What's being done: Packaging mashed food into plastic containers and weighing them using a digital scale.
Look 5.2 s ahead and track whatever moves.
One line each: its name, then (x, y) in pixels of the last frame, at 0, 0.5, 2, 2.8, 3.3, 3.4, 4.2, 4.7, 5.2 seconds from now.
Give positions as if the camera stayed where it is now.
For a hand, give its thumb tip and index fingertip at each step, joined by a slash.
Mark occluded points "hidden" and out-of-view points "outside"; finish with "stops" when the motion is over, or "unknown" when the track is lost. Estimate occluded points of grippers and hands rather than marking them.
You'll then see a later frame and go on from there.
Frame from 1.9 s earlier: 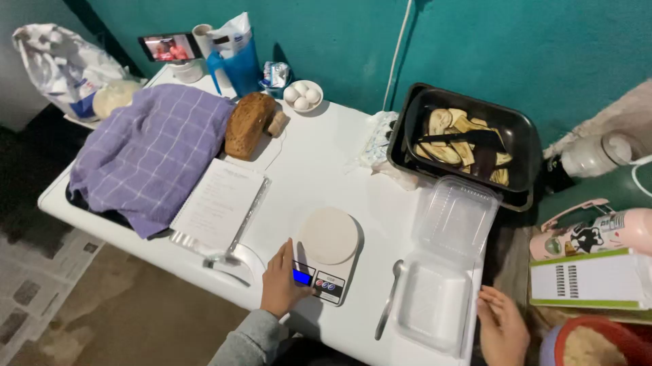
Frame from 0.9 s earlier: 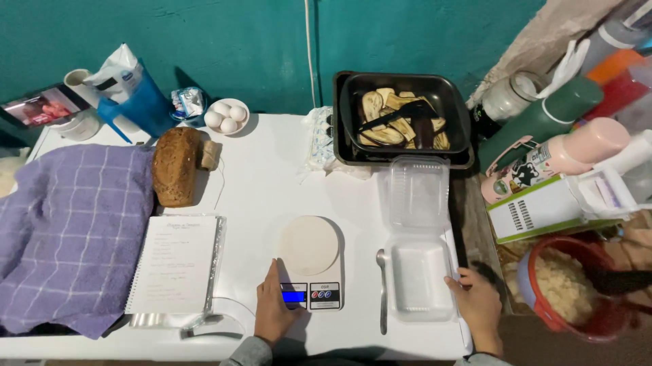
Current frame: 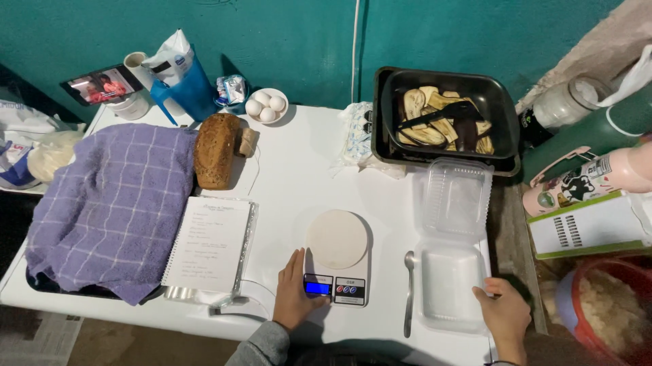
clear plastic clamshell container: (453, 244) (450, 259) (453, 252) (415, 267) (373, 276) (327, 246) (301, 233) (302, 231) (298, 228)
left hand: (326, 304)/(300, 247) (327, 291)/(297, 244) (406, 253)/(419, 227) (374, 302)/(374, 244) (334, 306)/(308, 244) (317, 287)/(281, 239) (305, 264)/(262, 237) (309, 263)/(265, 238) (302, 259)/(271, 235)
right hand: (475, 290)/(488, 284) (488, 285)/(487, 279) (515, 226)/(488, 225) (460, 279)/(466, 296) (452, 262)/(438, 247) (458, 279)/(463, 265) (481, 310)/(478, 286) (389, 277)/(399, 254) (357, 267)/(374, 242)

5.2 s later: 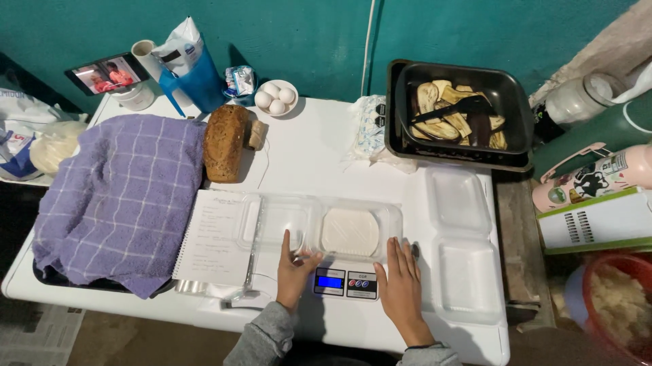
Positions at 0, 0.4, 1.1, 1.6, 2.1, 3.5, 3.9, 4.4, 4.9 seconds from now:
clear plastic clamshell container: (318, 226) (320, 225) (313, 227) (316, 227) (315, 227) (320, 227) (322, 229) (320, 225) (337, 228)
left hand: (319, 257)/(286, 232) (317, 255)/(284, 227) (313, 257)/(291, 230) (313, 253)/(290, 239) (317, 252)/(300, 223) (334, 264)/(307, 224) (327, 264)/(308, 229) (305, 269)/(291, 279) (300, 246)/(293, 230)
right hand: (376, 265)/(393, 240) (377, 265)/(392, 240) (377, 261)/(390, 242) (376, 260)/(389, 241) (374, 256)/(387, 234) (381, 255)/(389, 233) (384, 255)/(390, 232) (384, 256)/(385, 237) (381, 251)/(386, 229)

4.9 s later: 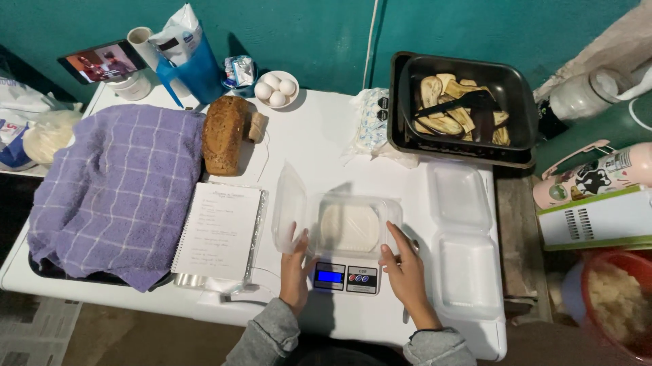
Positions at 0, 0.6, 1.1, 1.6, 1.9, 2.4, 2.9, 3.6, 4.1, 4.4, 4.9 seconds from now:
clear plastic clamshell container: (338, 222) (340, 222) (346, 222) (350, 219) (358, 222) (360, 225) (360, 225) (360, 225) (360, 225) (359, 225) (324, 220)
left hand: (302, 240)/(294, 223) (304, 240)/(295, 227) (310, 244)/(302, 228) (325, 255)/(296, 222) (329, 257)/(301, 226) (267, 242)/(276, 230) (256, 244)/(269, 232) (269, 243)/(265, 227) (331, 266)/(298, 220) (333, 261)/(306, 219) (284, 235)/(295, 219)
right hand: (384, 246)/(389, 224) (374, 292)/(374, 279) (373, 293)/(373, 278) (372, 295)/(372, 279) (372, 296)/(372, 279) (372, 298)/(368, 279) (371, 297)/(365, 277) (409, 269)/(405, 255) (416, 240)/(401, 236) (409, 240)/(392, 232) (374, 252)/(376, 232)

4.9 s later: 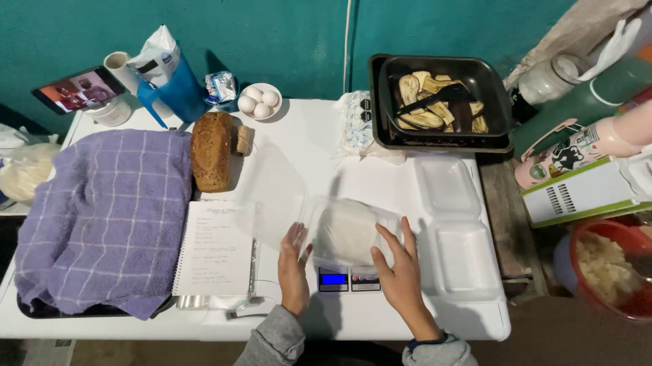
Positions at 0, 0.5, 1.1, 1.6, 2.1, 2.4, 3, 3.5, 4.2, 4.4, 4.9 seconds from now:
clear plastic clamshell container: (324, 224) (329, 227) (373, 243) (399, 248) (409, 237) (421, 232) (501, 249) (553, 266) (557, 270) (553, 266) (550, 265)
black-handled metal spoon: hidden outside outside outside (650, 287) (639, 278) outside outside outside outside outside
left hand: (287, 243)/(295, 227) (277, 230)/(256, 229) (354, 260)/(333, 234) (407, 277)/(377, 252) (419, 262)/(390, 238) (433, 257)/(404, 234) (521, 269)/(490, 246) (568, 286)/(533, 260) (574, 292)/(536, 265) (570, 293)/(534, 264) (568, 288)/(531, 259)
right hand: (377, 248)/(376, 229) (383, 276)/(393, 251) (465, 277)/(466, 248) outside (642, 291)/(645, 289) (628, 279)/(631, 278) outside outside outside outside outside

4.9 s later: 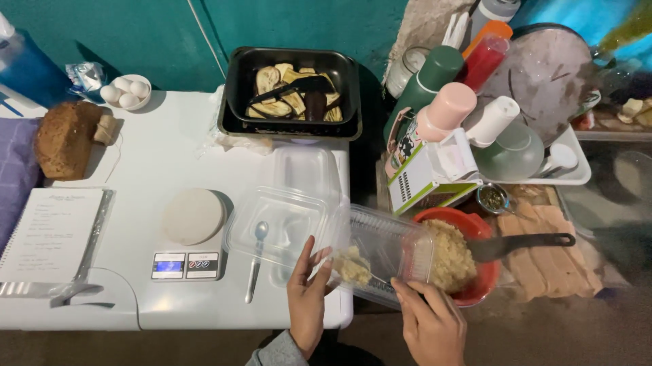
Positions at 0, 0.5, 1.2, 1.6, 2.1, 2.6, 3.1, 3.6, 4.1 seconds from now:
clear plastic clamshell container: (336, 244) (327, 236) (305, 237) (319, 235) (323, 234) (352, 237) (347, 235) (347, 238) (348, 232)
black-handled metal spoon: (379, 278) (483, 248) (453, 265) (480, 265) (481, 276) (475, 272) (401, 273) (406, 280) (416, 275)
left hand: (327, 263)/(311, 237) (319, 255)/(303, 231) (296, 256)/(279, 235) (314, 254)/(299, 231) (322, 253)/(305, 231) (342, 255)/(326, 228) (338, 253)/(323, 226) (336, 251)/(321, 226) (341, 251)/(326, 225)
right hand: (402, 297)/(398, 282) (497, 281)/(498, 267) (456, 268)/(457, 262) (487, 279)/(489, 270) (491, 291)/(490, 281) (483, 286)/(482, 273) (411, 283)/(407, 266) (415, 286)/(411, 271) (427, 277)/(426, 265)

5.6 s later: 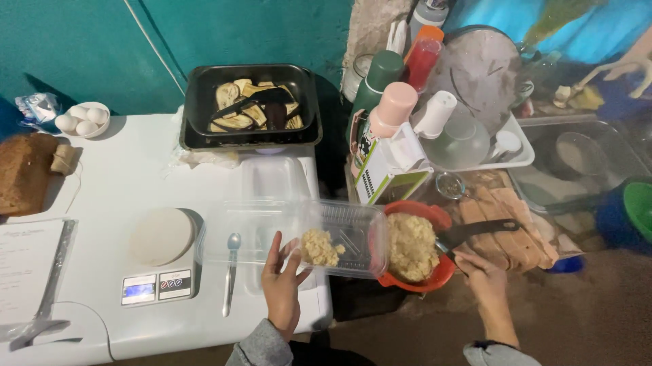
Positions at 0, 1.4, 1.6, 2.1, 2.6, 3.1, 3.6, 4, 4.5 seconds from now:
clear plastic clamshell container: (297, 236) (224, 231) (176, 239) (111, 230) (109, 227) (101, 225) stops
black-handled metal spoon: (444, 249) (289, 251) (241, 254) (168, 250) (171, 254) (162, 250) (152, 250) (153, 251) (158, 243)
left hand: (295, 253)/(279, 233) (229, 254)/(212, 239) (178, 258)/(161, 244) (114, 250)/(104, 237) (115, 245)/(106, 232) (106, 246)/(100, 230) (100, 248)/(96, 232) (99, 256)/(91, 238) (32, 267)/outside
right hand: (459, 259)/(457, 253) (310, 272)/(306, 259) (259, 268)/(254, 255) (178, 266)/(183, 257) (178, 268)/(186, 262) (169, 264)/(177, 258) (160, 261)/(167, 259) (161, 260)/(168, 257) (166, 253)/(173, 249)

